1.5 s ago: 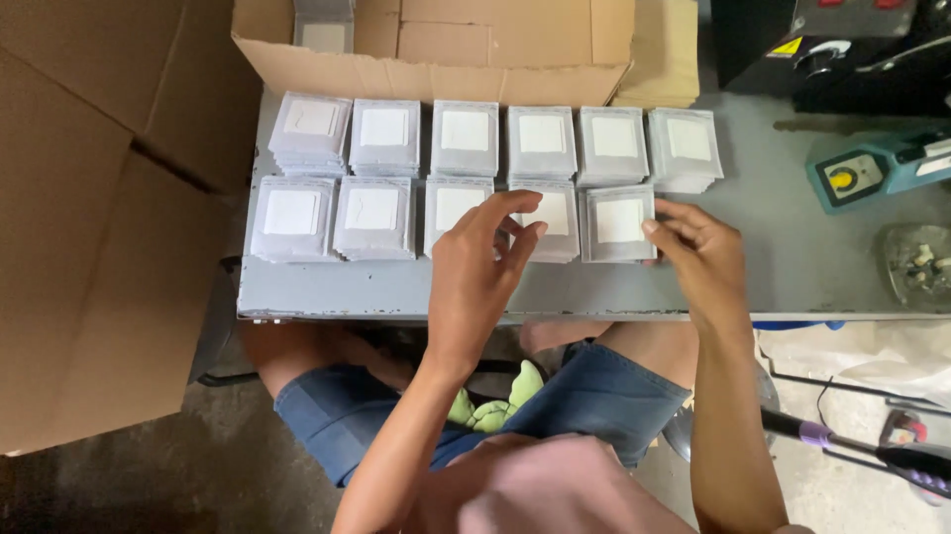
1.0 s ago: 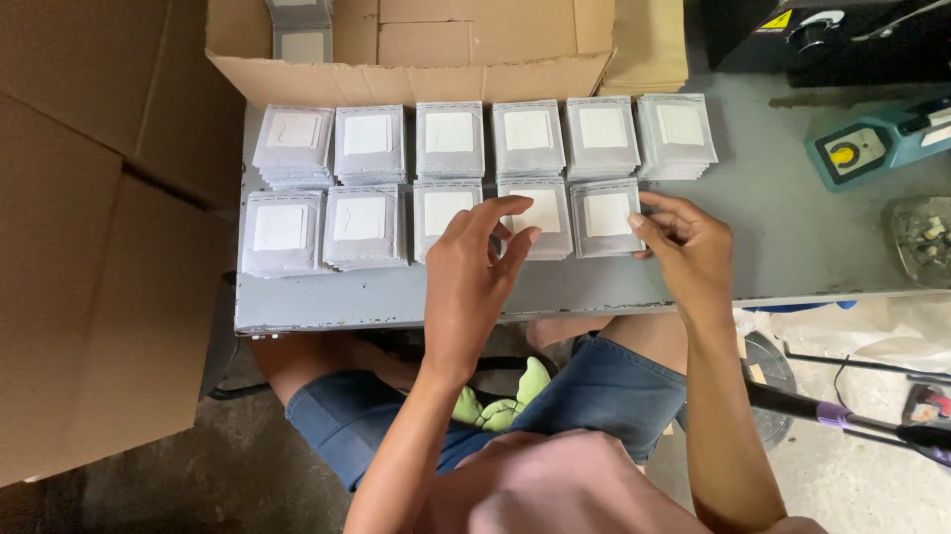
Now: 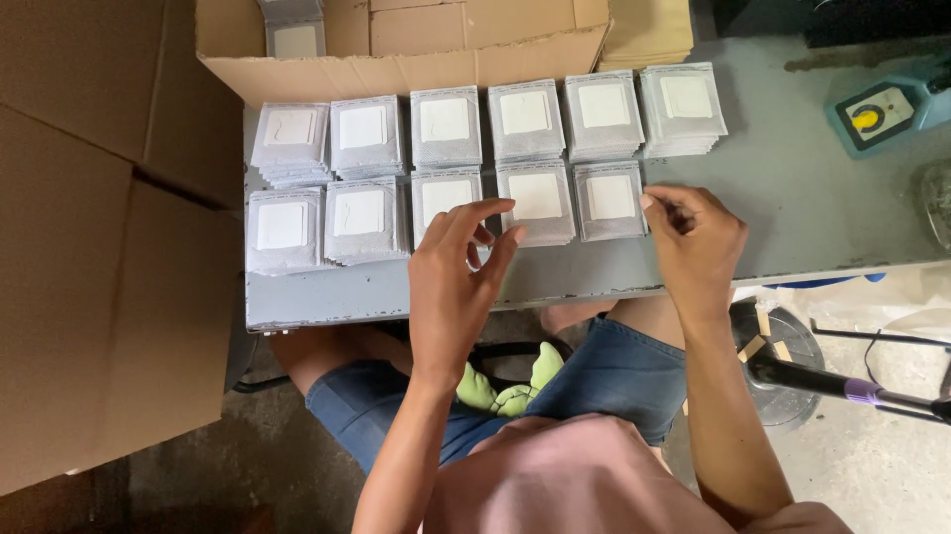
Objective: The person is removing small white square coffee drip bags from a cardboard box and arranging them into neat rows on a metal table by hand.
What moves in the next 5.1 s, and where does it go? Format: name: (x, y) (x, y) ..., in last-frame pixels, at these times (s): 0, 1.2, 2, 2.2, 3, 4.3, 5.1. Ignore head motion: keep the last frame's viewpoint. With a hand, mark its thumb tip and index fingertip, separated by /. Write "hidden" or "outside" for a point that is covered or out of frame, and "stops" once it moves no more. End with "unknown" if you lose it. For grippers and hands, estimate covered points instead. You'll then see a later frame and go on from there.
white square coffee drip bag: (296, 42) (296, 42) (282, 45) (295, 40) outside (474, 83) (483, 87)
left hand: (519, 229)/(510, 205) outside outside outside outside (447, 105)/(424, 87) (443, 105)/(417, 88)
right hand: (649, 197)/(650, 194) (400, 22)/(381, 6) (264, 26)/(262, 15) (294, 29)/(285, 19) outside (443, 114)/(456, 45) (480, 105)/(485, 64)

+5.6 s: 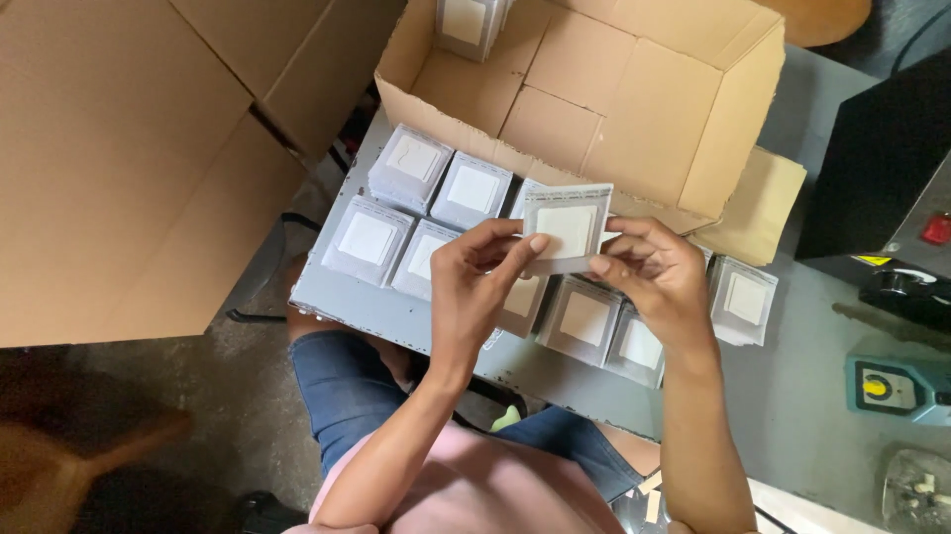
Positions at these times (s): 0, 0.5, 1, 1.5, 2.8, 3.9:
white square coffee drip bag: (565, 230) (575, 245) (600, 229) (578, 248) (569, 291) (563, 291)
left hand: (553, 237)/(545, 226) (550, 243)/(550, 240) (565, 260)/(557, 236) (541, 240)/(542, 242) (563, 259)/(553, 268) (546, 247)/(551, 265)
right hand: (592, 260)/(603, 231) (559, 277)/(579, 259) (598, 249)/(619, 220) (592, 267)/(604, 234) (581, 253)/(591, 226) (577, 258)/(591, 218)

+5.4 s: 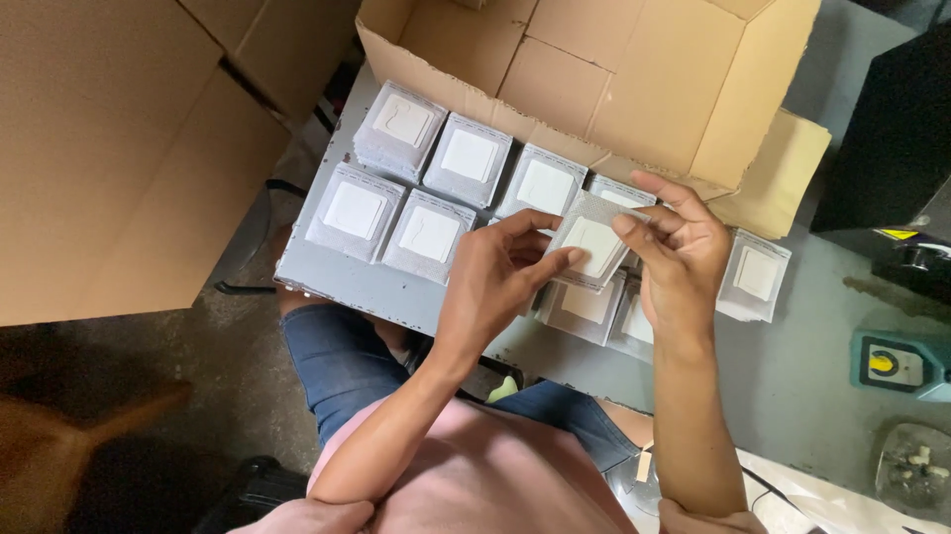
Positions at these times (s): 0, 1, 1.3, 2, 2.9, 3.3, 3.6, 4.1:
white square coffee drip bag: (591, 245) (583, 221) (580, 218) (583, 215) (578, 256) (593, 242) (594, 256) (605, 236)
left hand: (582, 261)/(574, 237) (574, 247)/(536, 166) (568, 241)/(541, 178) (581, 260)/(545, 180) (570, 253)/(560, 260) (585, 276)/(574, 259) (571, 284)/(564, 273) (571, 302)/(564, 292)
right hand: (613, 217)/(640, 173) (592, 248)/(625, 177) (591, 239)/(617, 181) (593, 241)/(624, 181) (583, 238)/(593, 241) (584, 238)/(598, 225) (627, 213)/(623, 237) (608, 239)/(626, 221)

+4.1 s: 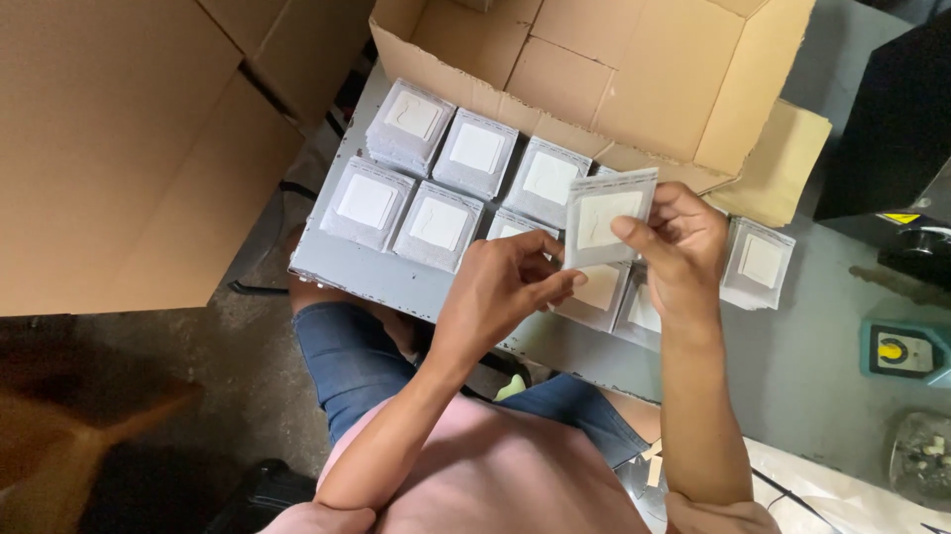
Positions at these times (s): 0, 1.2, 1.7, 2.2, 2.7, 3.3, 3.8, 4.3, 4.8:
white square coffee drip bag: (609, 218) (656, 309) stops
left hand: (576, 278)/(570, 269) (587, 298)/(592, 274) (592, 305)/(601, 280) (597, 303)/(604, 285) (602, 306)/(609, 285) (609, 312)/(613, 288) (605, 314)/(610, 287) (602, 309)/(607, 279) (475, 58)/(493, 52)
right hand: (612, 219)/(629, 202) (677, 313)/(705, 307) (676, 314)/(701, 309) (673, 317)/(697, 311) (647, 331)/(701, 302) (655, 353)/(697, 309) (649, 350)/(699, 308) (646, 349)/(701, 308) (652, 295)/(677, 234)

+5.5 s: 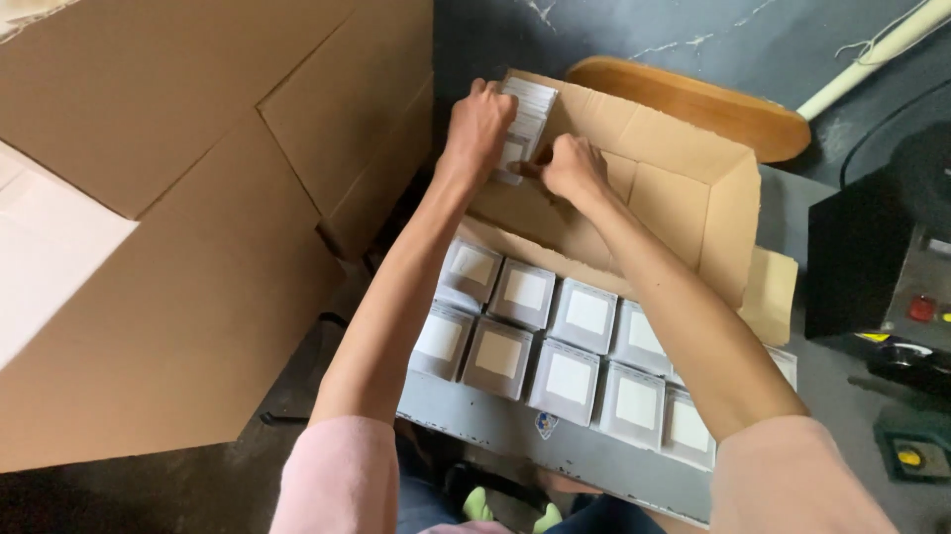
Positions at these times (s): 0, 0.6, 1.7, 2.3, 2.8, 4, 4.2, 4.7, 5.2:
white square coffee drip bag: (511, 154) (516, 166) (626, 360) (684, 361) (654, 338) (649, 347) (642, 354) (630, 372) (642, 352)
left hand: (482, 127)/(499, 120) (490, 116)/(503, 114) (609, 322)/(605, 330) (661, 374)/(639, 379) (637, 353)/(615, 334) (616, 356)/(616, 363) (633, 364)/(612, 354) (614, 361)/(603, 363) (621, 357)/(604, 340)
right hand: (519, 168)/(556, 171) (513, 168)/(541, 171) (622, 313)/(622, 325) (682, 320)/(678, 328) (637, 365)/(647, 311) (644, 345)/(652, 345) (636, 354)/(643, 351) (634, 363)/(635, 361) (631, 364)/(639, 315)

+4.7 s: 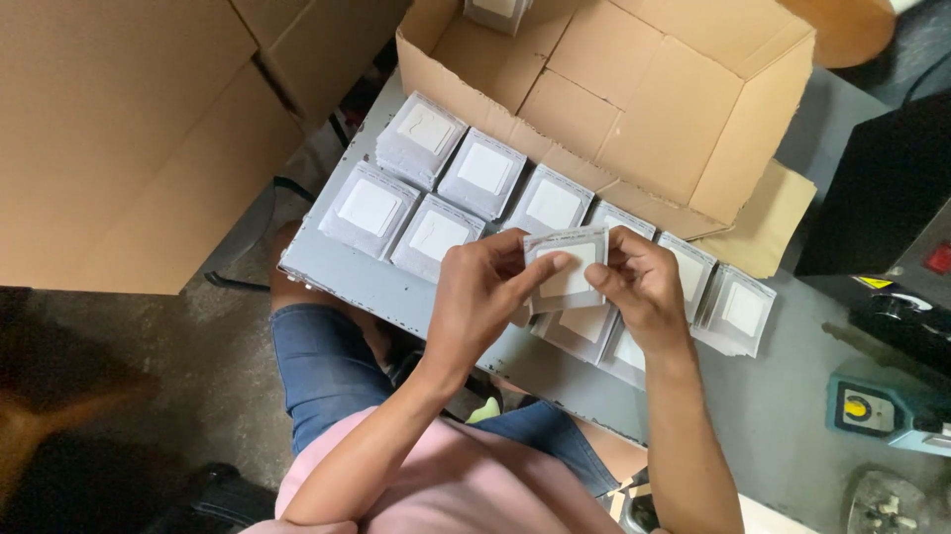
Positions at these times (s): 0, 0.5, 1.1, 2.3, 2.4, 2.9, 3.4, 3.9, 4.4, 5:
white square coffee drip bag: (568, 270) (586, 247) (580, 271) (596, 256) (587, 247) (556, 257) (567, 232) (579, 244) (583, 236) (593, 238)
left hand: (558, 259)/(548, 261) (564, 253)/(552, 232) (573, 273)/(560, 267) (579, 281)/(563, 279) (571, 262)/(557, 265) (530, 229)/(532, 228) (545, 244)/(517, 194) (567, 265)/(528, 192) (570, 268)/(541, 200) (574, 267)/(559, 229)
right hand: (583, 265)/(587, 265) (579, 265)/(605, 210) (597, 255)/(593, 237) (627, 218)/(616, 240) (623, 220)/(615, 243) (591, 243)/(600, 268) (594, 250)/(596, 261) (614, 243)/(622, 264) (605, 234)/(613, 239) (571, 256)/(588, 248)

